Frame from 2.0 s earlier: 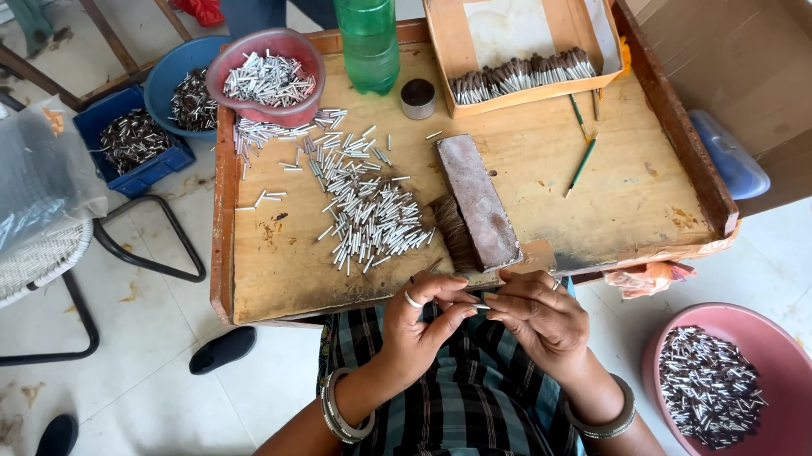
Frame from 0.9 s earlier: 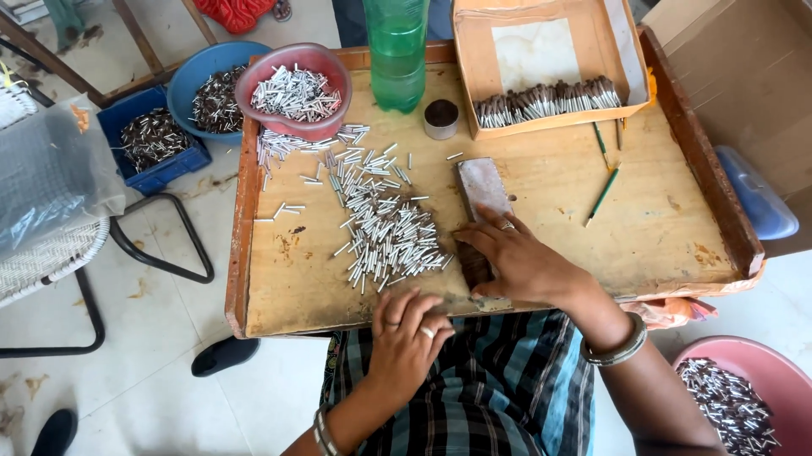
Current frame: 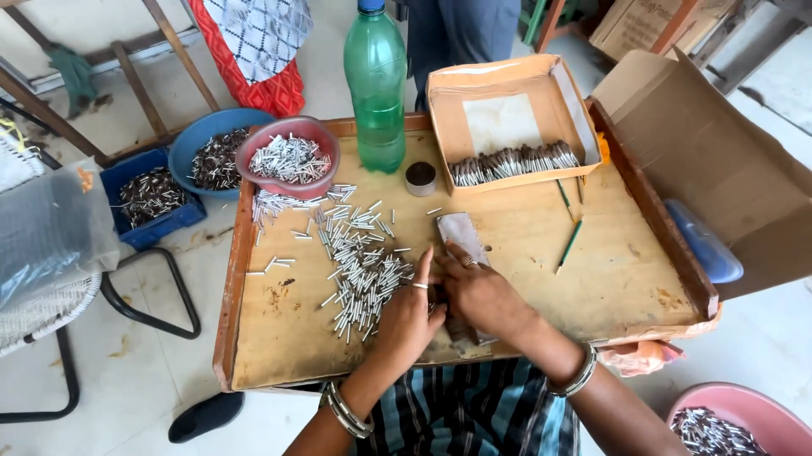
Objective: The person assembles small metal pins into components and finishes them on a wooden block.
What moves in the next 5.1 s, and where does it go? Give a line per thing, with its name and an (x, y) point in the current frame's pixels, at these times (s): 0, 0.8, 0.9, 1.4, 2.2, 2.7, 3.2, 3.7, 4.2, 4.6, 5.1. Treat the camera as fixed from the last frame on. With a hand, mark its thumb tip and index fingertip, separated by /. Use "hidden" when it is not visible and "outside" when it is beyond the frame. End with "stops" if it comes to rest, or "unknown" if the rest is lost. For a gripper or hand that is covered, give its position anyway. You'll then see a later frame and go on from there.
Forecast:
tuft of brown bristles: hidden hidden hidden hidden hidden hidden hidden hidden (463, 334) (475, 363) (456, 352)
left hand: (443, 311)/(423, 246) (453, 319)/(435, 255) (442, 317)/(438, 272) (423, 318)/(424, 294) (384, 295)/(395, 258) (390, 287)/(400, 252) (372, 323)/(383, 276) (447, 342)/(444, 285) (456, 345)/(446, 283) (468, 365)/(472, 352) (448, 354)/(456, 356)
right hand: (453, 292)/(443, 273) (478, 330)/(473, 311) (486, 339)/(478, 315) (467, 347)/(466, 332) (474, 345)/(459, 292) (480, 317)/(456, 276) (460, 331)/(462, 324) (456, 340)/(449, 312) (483, 334)/(484, 325) (478, 373)/(469, 363) (454, 363)/(456, 357)

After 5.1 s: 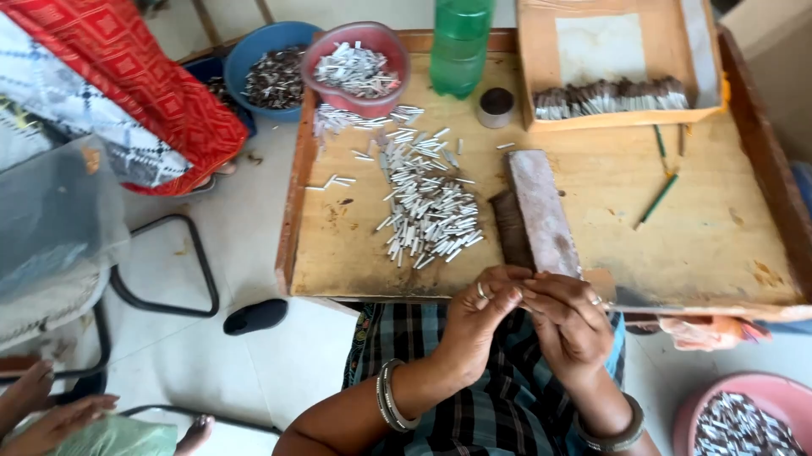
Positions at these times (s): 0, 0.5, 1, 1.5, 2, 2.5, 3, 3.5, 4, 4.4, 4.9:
small silver metal tube: (345, 179) (420, 228) (520, 293) (520, 299) (519, 304) (535, 315) (521, 288) hidden hidden hidden hidden
tuft of brown bristles: (523, 294) (537, 285) (526, 297) (528, 303) (532, 311) (541, 322) (529, 292) hidden hidden hidden hidden
tuft of brown bristles: hidden hidden hidden hidden hidden hidden hidden hidden (516, 271) (533, 309) (523, 291)
left hand: (512, 295)/(520, 297) (347, 189)/(348, 183) (510, 297)/(518, 286) (510, 303)/(517, 289) (516, 312)/(515, 288) (519, 320)/(517, 291) (512, 295)/(512, 275) (493, 283)/(506, 247) (511, 279)/(519, 218) (527, 319)/(541, 302) (515, 293)/(520, 300)
right hand: (520, 304)/(525, 298) (537, 285)/(542, 280) (535, 301)/(533, 299) (534, 305)/(539, 301) (534, 325)/(538, 305) (541, 329)/(544, 311) (532, 310)/(535, 299) (525, 269)/(530, 257) (523, 274)/(524, 258) (540, 323)/(532, 307) (515, 309)/(527, 292)

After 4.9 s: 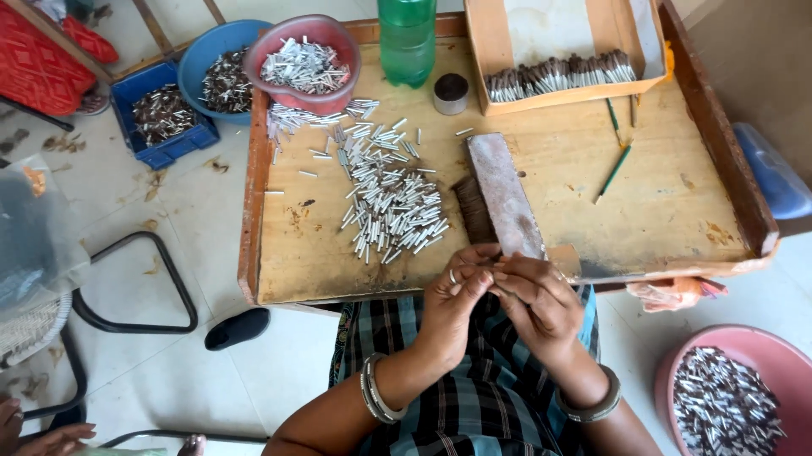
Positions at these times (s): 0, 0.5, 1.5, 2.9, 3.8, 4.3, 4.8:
small silver metal tube: (308, 174) (363, 206) (496, 286) (508, 308) hidden hidden hidden
tuft of brown bristles: (494, 274) (506, 266) (509, 284) (519, 310) hidden hidden hidden
tuft of brown bristles: hidden hidden hidden hidden hidden (496, 265) (509, 285)
left hand: (487, 276)/(492, 283) (319, 180)/(318, 166) (494, 290)/(497, 271) (502, 309)/(493, 269) (471, 266)/(480, 223) (486, 266)/(489, 207) (505, 291)/(510, 277)
right hand: (488, 292)/(497, 274) (508, 265)/(510, 259) (514, 291)/(520, 285) (515, 312)/(520, 296) (491, 252)/(488, 224) (510, 261)/(512, 252) (510, 303)/(497, 292)

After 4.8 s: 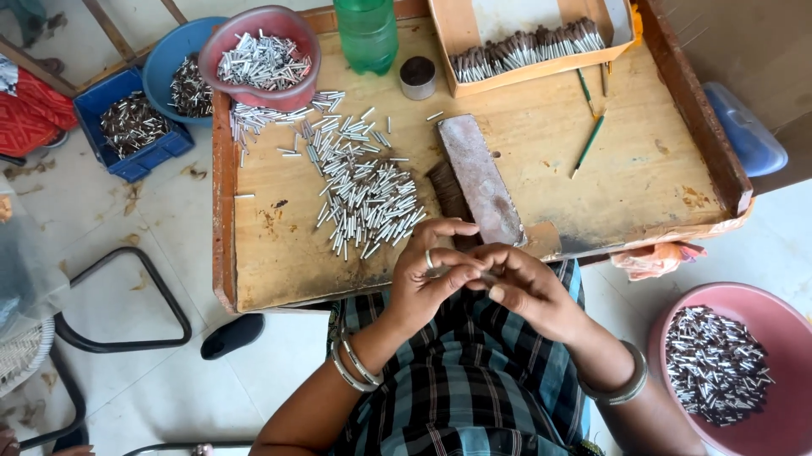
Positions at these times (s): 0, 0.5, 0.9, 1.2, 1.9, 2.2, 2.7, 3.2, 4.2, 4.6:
small silver metal tube: (244, 195) (244, 195) (256, 202) (433, 260) (474, 281) (471, 281) (479, 292) (487, 295) hidden hidden
tuft of brown bristles: (486, 277) (472, 273) (470, 271) (463, 270) (484, 281) (491, 287) (489, 295) (497, 299) hidden hidden
left hand: (482, 284)/(485, 269) (458, 277)/(462, 272) (259, 207)/(254, 200) (423, 264)/(426, 259) (470, 283)/(475, 271) (469, 287)/(470, 269) (473, 298)/(466, 271) (477, 300)/(466, 272) (456, 262)/(458, 208) (468, 267)/(463, 205)
right hand: (488, 295)/(475, 285) (475, 277)/(475, 271) (474, 264)/(476, 256) (474, 273)/(475, 272) (491, 285)/(493, 278) (486, 306)/(491, 278) (486, 307)/(488, 288) (495, 299)/(499, 289) (467, 265)/(458, 225) (493, 262)/(494, 254)

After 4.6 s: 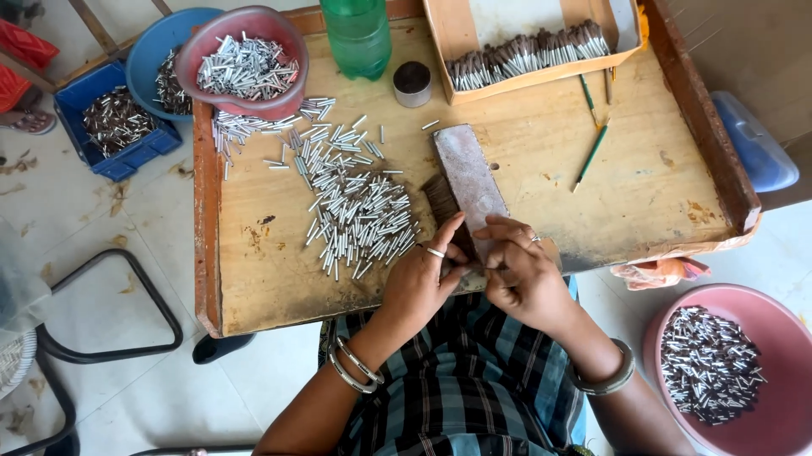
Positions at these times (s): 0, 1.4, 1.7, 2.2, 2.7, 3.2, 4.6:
small silver metal tube: hidden hidden (392, 231) (481, 298) (471, 306) (480, 314) hidden
tuft of brown bristles: (478, 269) (481, 281) (485, 285) (492, 301) (488, 310) (490, 316) hidden
left hand: (465, 275)/(458, 212) (290, 180)/(281, 174) (391, 231)/(391, 225) (475, 307)/(481, 294) (472, 310)/(471, 294) (470, 315)/(466, 287) (433, 292)/(434, 251)
right hand: (491, 272)/(492, 266) (485, 278)/(486, 273) (493, 284)/(494, 280) (499, 302)/(500, 300) (489, 324)/(488, 310) (487, 327)/(490, 308) (464, 254)/(468, 242)

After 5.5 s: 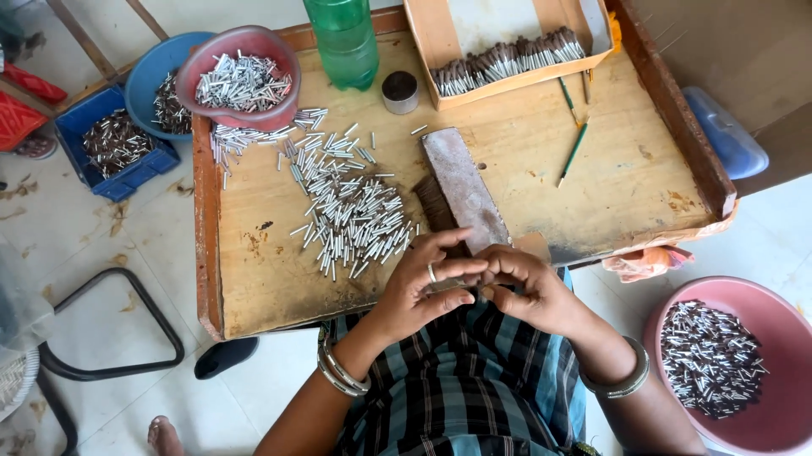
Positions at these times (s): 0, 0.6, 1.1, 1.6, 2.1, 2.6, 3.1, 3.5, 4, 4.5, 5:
small silver metal tube: hidden hidden (300, 229) (460, 288) (461, 307) (458, 315) (473, 321) (449, 288) hidden hidden hidden
tuft of brown bristles: (482, 286) (440, 286) (460, 279) (470, 288) (473, 309) (473, 318) (482, 323) (458, 288) hidden hidden hidden
left hand: (471, 303)/(481, 266) (436, 295)/(445, 297) (299, 232)/(295, 232) (459, 297)/(464, 282) (453, 307)/(456, 290) (459, 320)/(452, 297) (462, 324)/(452, 296) (439, 288)/(433, 272) (448, 299)/(444, 272) (438, 351)/(455, 333) (445, 277)/(445, 233)
right hand: (495, 291)/(492, 284) (440, 309)/(441, 292) (465, 276)/(466, 270) (478, 292)/(475, 290) (475, 309)/(476, 300) (469, 331)/(472, 310) (477, 330)/(479, 312) (464, 300)/(463, 285) (426, 222)/(422, 198) (468, 278)/(465, 265) (459, 275)/(454, 245)

